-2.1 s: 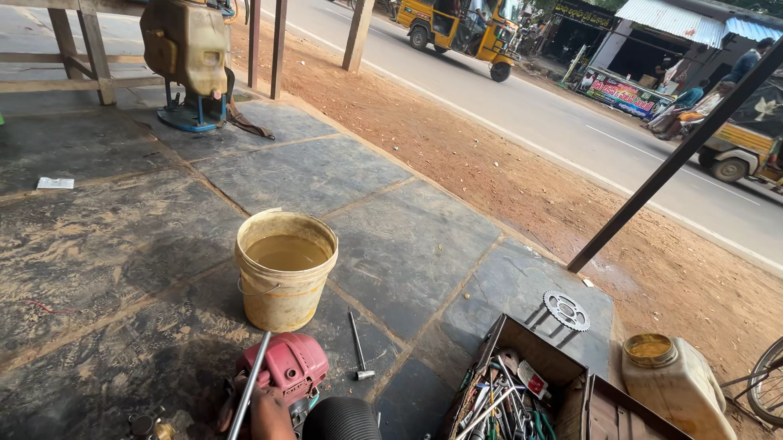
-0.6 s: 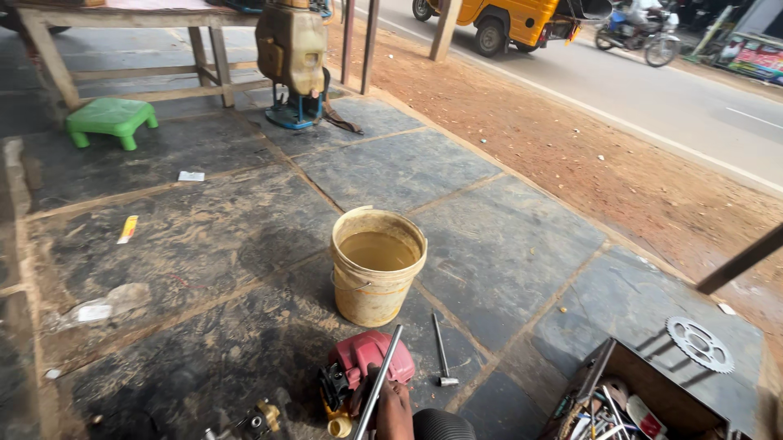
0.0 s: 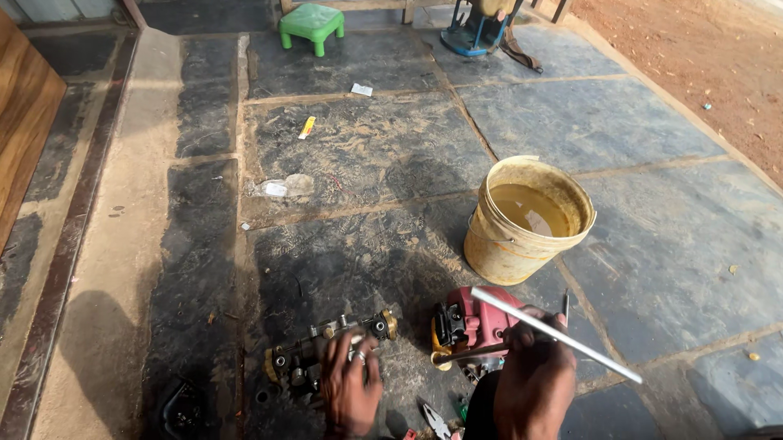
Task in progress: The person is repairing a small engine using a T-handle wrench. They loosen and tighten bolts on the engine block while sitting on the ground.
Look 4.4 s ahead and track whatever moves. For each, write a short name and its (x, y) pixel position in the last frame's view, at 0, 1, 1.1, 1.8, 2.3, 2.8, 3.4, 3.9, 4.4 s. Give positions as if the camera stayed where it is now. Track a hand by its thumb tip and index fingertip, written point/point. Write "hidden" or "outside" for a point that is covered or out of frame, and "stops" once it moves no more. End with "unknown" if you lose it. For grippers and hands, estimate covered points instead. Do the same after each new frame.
long steel T-handle socket wrench: (504, 346) (562, 372) (573, 379) (517, 412) (506, 387) (500, 383) (492, 375) (489, 380) (495, 374)
metal pump block with brass ends: (330, 354) (315, 368) (317, 367) (322, 373) (323, 379) (323, 377) (322, 380) (319, 386) (321, 391)
left hand: (371, 357)/(372, 345) (360, 404)/(350, 348) (369, 407)/(346, 356) (348, 362)/(339, 352) (347, 365)/(339, 352) (346, 364)/(339, 352) (344, 368)/(338, 351) (350, 366)/(344, 349) (355, 365)/(338, 376)
right hand: (564, 319)/(539, 316) (694, 400)/(659, 389) (710, 409)/(677, 395) (633, 435)/(609, 412) (612, 402)/(592, 385) (607, 397)/(588, 379) (573, 376)/(557, 370) (554, 377)/(569, 384) (565, 360)/(577, 376)

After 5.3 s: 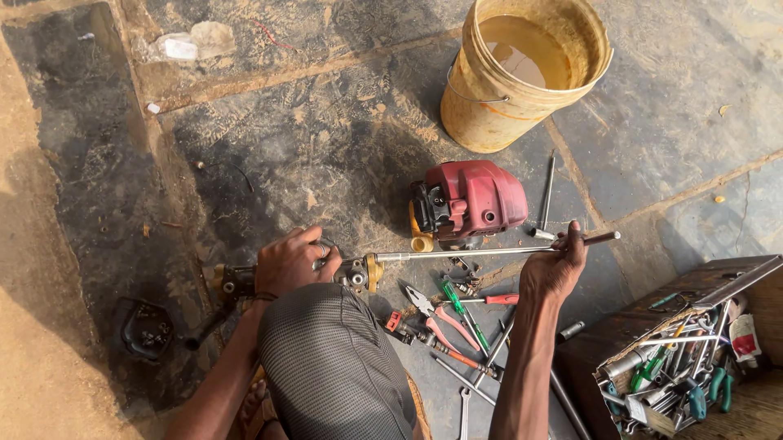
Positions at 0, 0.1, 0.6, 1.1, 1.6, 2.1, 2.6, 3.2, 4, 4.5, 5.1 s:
right hand: (577, 229)/(575, 234) (576, 233)/(576, 240) (609, 269)/(583, 275) (614, 255)/(579, 257) (587, 240)/(587, 217) (584, 227)/(583, 240) (575, 227)/(558, 230) (574, 219)/(571, 202) (583, 252)/(590, 239) (578, 212)/(563, 227) (597, 242)/(598, 253)

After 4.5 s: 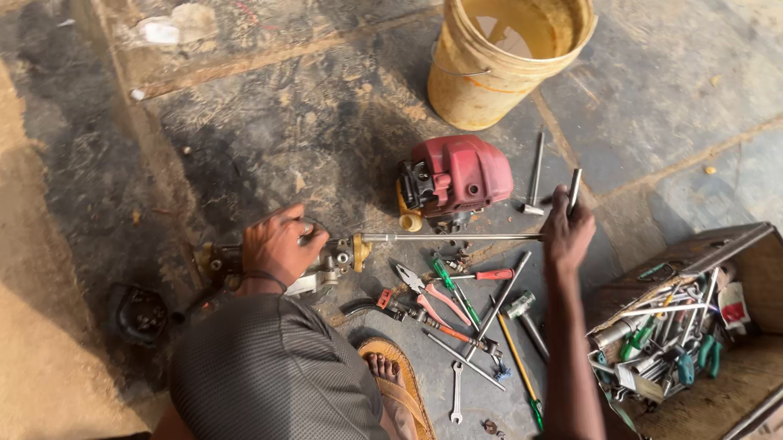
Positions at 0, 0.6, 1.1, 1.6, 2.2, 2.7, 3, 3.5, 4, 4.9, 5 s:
right hand: (563, 186)/(549, 202) (581, 216)/(581, 225) (577, 237)/(551, 208) (537, 231)/(535, 229) (554, 233)/(543, 230) (578, 230)/(534, 224) (550, 217)/(544, 233) (541, 232)/(532, 218) (552, 235)/(547, 218) (554, 235)/(538, 234) (578, 234)/(547, 239)

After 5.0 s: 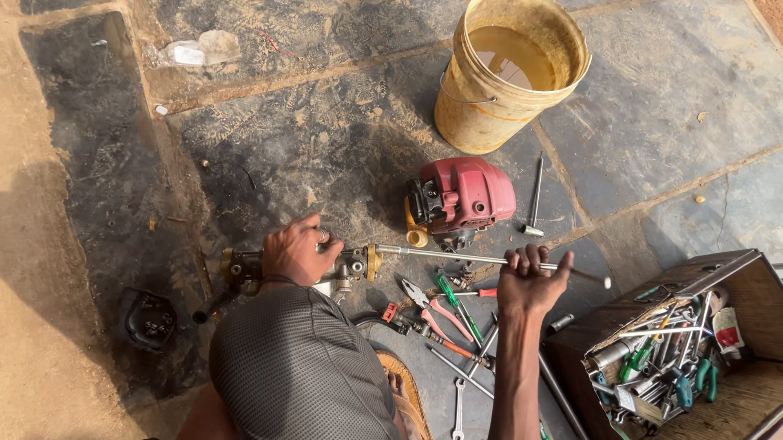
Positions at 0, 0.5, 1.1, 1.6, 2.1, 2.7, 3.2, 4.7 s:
long steel T-handle socket wrench: (471, 258) (493, 273) (486, 275) (476, 279) (479, 277) (477, 280) (489, 276) (475, 263)
right hand: (575, 251)/(546, 255) (602, 265)/(593, 270) (587, 269)/(573, 277) (566, 275)/(554, 286) (571, 270)/(577, 284) (555, 273)/(549, 279) (590, 254)/(594, 249) (578, 217)/(555, 247)

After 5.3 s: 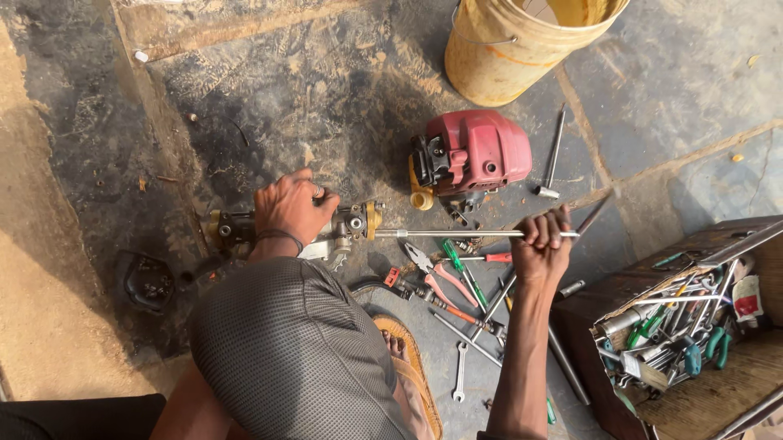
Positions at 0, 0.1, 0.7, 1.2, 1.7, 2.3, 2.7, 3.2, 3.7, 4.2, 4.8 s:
left hand: (332, 195)/(320, 208) (335, 195)/(320, 204) (340, 197)/(324, 206) (340, 194)/(328, 204) (340, 194)/(323, 211) (340, 193)/(328, 206) (340, 193)/(326, 208) (343, 194)/(328, 200) (343, 194)/(325, 207) (344, 192)/(332, 195) (343, 194)/(328, 201)
right hand: (569, 210)/(571, 226) (557, 209)/(562, 215) (586, 211)/(571, 228) (568, 226)/(555, 213) (570, 230)/(565, 221) (599, 220)/(549, 208) (551, 222)/(540, 218) (554, 237)/(552, 229) (567, 238)/(561, 224) (572, 229)/(568, 233) (575, 229)/(562, 217)

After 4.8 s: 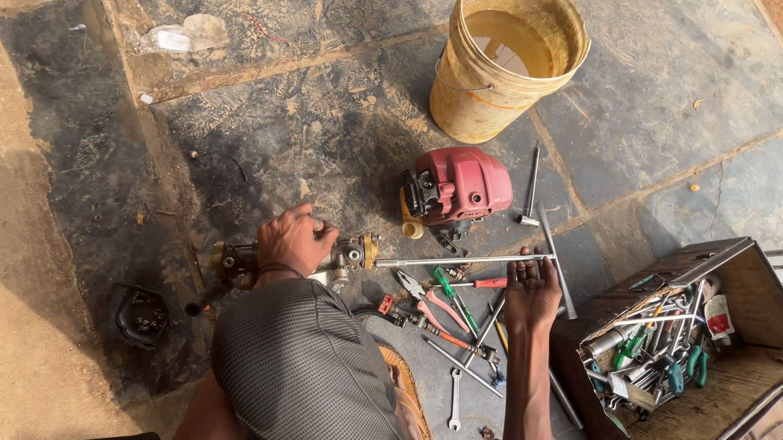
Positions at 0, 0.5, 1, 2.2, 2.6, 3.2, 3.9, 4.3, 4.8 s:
long steel T-handle socket wrench: (467, 260) (469, 259) (470, 260) (465, 323) stops
metal pump block with brass ends: (294, 257) (295, 256) (300, 254) (338, 244) (328, 248) (312, 254) (312, 259) (307, 259) (305, 263)
steel bolt: hidden hidden hidden hidden hidden (394, 260) (445, 246) hidden hidden
steel bolt: hidden hidden hidden hidden hidden (386, 239) (386, 239) (382, 239) (468, 225)
left hand: (332, 233)/(317, 240) (335, 233)/(322, 240) (337, 232)/(319, 244) (341, 232)/(325, 225) (356, 225)/(341, 225) (339, 245)/(332, 235) stops
right hand: (550, 261)/(537, 250) (568, 262)/(532, 243) (534, 267)/(523, 255) (594, 349)/(569, 344) (645, 351)/(616, 343) (393, 254)/(399, 260) (458, 239)/(456, 235) (382, 237)/(385, 244) (489, 217)/(479, 227)

